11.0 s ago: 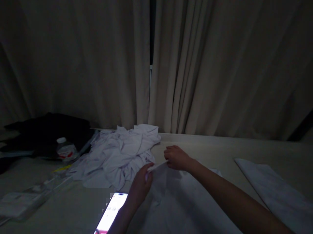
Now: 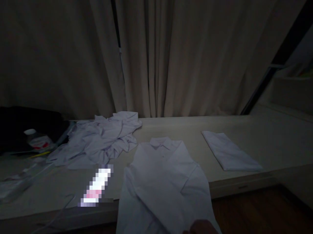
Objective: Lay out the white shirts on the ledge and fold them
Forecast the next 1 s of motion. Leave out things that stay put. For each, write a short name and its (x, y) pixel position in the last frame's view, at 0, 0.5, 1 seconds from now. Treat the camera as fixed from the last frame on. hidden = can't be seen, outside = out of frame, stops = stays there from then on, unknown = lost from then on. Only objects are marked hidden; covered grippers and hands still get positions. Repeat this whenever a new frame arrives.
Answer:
white collared shirt: hidden (162, 176) (161, 163)

